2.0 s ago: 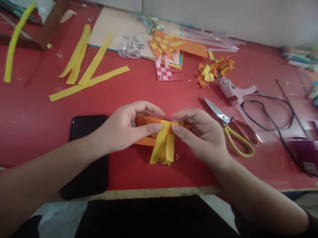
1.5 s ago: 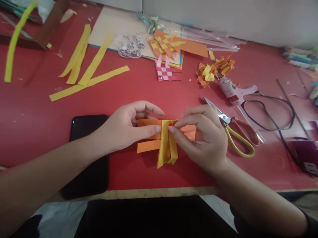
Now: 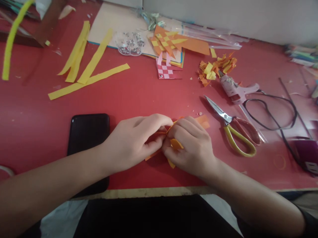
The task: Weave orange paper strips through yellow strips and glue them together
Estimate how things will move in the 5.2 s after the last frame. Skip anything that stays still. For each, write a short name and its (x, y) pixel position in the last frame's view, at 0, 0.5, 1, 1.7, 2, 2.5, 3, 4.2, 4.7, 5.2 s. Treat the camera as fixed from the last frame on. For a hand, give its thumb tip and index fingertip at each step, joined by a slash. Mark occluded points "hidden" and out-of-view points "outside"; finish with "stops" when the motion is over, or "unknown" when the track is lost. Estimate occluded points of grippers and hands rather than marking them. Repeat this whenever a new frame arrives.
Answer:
yellow and orange paper weave with long loose ends: (170, 139) (169, 140) (169, 140) (168, 137) (165, 138) (167, 138) (163, 137) (164, 137) (164, 138) (165, 140)
left hand: (160, 135)/(170, 127) (159, 138)/(170, 114) (159, 138)/(170, 117) (158, 132)/(162, 103) (160, 128)/(159, 101) (163, 130)/(164, 104) (161, 128)/(162, 107) (163, 130)/(164, 109) (161, 130)/(166, 118) (162, 128)/(163, 110)
right hand: (170, 134)/(170, 143) (171, 136)/(173, 147) (171, 137)/(173, 147) (166, 133)/(167, 140) (170, 132)/(170, 133) (173, 127)/(173, 119) (170, 131)/(172, 133) (166, 133)/(169, 137) (166, 134)/(170, 138) (172, 126)/(171, 122)

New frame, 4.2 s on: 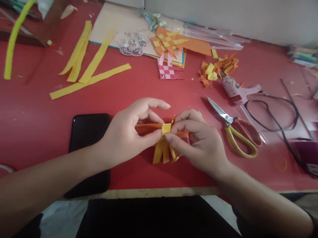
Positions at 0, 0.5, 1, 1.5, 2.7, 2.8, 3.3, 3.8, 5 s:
yellow and orange paper weave with long loose ends: (165, 138) (166, 138) (167, 140) (165, 150) (168, 152) (168, 152) (169, 153) (168, 154) (167, 139)
left hand: (165, 130)/(165, 109) (163, 130)/(167, 118) (163, 129)/(165, 110) (163, 132)/(164, 114) (162, 137)/(170, 119) (162, 138)/(170, 121) (165, 137)/(169, 124) (167, 137)/(168, 131) (165, 125)/(166, 123)
right hand: (167, 133)/(171, 137) (167, 134)/(171, 139) (174, 127)/(173, 122) (170, 133)/(165, 136) (171, 133)/(169, 135) (172, 133)/(170, 135) (172, 133)/(169, 134) (172, 134)/(169, 136) (175, 134)/(172, 117)

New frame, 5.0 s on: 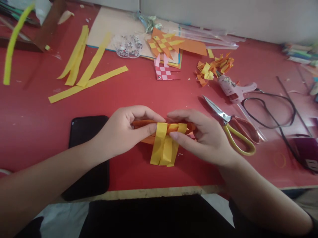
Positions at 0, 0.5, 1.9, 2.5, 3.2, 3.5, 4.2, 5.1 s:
yellow and orange paper weave with long loose ends: (164, 139) (163, 141) (164, 145) (162, 142) (165, 146) (165, 131) (164, 126) (166, 125)
left hand: (162, 125)/(163, 123) (164, 129)/(162, 111) (161, 131)/(161, 130) (161, 132)/(162, 131) (163, 135)/(162, 134) (156, 119)/(154, 119) (150, 109)/(144, 113) (150, 103)/(149, 100)
right hand: (172, 133)/(169, 117) (170, 131)/(170, 133) (171, 130)/(173, 136) (169, 130)/(172, 134) (170, 131)/(173, 136) (176, 127)/(177, 112) (184, 114)/(182, 108) (188, 113)/(185, 107)

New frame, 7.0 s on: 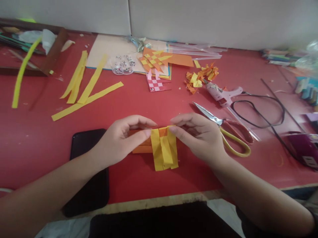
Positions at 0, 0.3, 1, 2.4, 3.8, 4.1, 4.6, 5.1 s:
yellow and orange paper weave with long loose ends: (162, 143) (162, 141) (161, 140) (159, 129) (160, 135) (160, 157) stops
left hand: (152, 131)/(157, 127) (154, 129)/(154, 126) (156, 130)/(152, 132) (147, 120)/(150, 115) (153, 128)/(155, 129) (159, 145)/(162, 149) (158, 144)/(162, 146) (157, 143)/(161, 145)
right hand: (170, 128)/(171, 123) (172, 127)/(171, 119) (172, 126)/(177, 126) (167, 132)/(174, 119) (178, 121)/(188, 120) (164, 136)/(162, 140) stops

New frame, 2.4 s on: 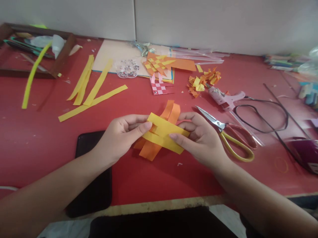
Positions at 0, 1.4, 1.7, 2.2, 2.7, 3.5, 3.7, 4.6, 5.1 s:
yellow and orange paper weave with long loose ends: (162, 132) (163, 137) (163, 159) (162, 160) (162, 158) (163, 164) (161, 146) (159, 147) (155, 142)
left hand: (151, 123)/(154, 118) (157, 130)/(158, 131) (162, 148)/(165, 151) (161, 147)/(165, 149) (161, 146)/(164, 147) (162, 149)/(161, 154) (161, 136)/(158, 142) (162, 135)/(155, 140) (157, 127)/(152, 130)
right hand: (170, 135)/(177, 122) (181, 125)/(191, 123) (167, 139)/(165, 142) (165, 141)/(165, 145) (165, 140)/(164, 144) (166, 145)/(167, 146) (168, 139)/(172, 137) (166, 140)/(165, 137) (169, 137)/(168, 140)

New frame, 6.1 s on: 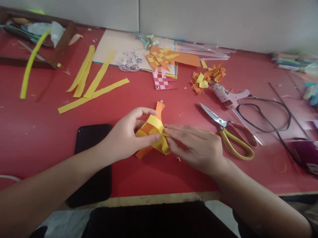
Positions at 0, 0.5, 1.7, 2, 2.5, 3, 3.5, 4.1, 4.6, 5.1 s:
yellow and orange paper weave with long loose ends: (156, 134) (158, 142) (160, 150) (161, 150) (161, 153) (158, 143) (158, 141) (158, 141) (159, 140) (160, 136)
right hand: (170, 138)/(163, 134) (170, 143)/(164, 144) (171, 145)/(167, 143) (169, 145)/(167, 142) (168, 145)/(168, 143) (170, 145)/(166, 144) (172, 143)/(166, 147) (172, 140)/(166, 140) (174, 138)/(173, 136) (163, 152)/(165, 122)

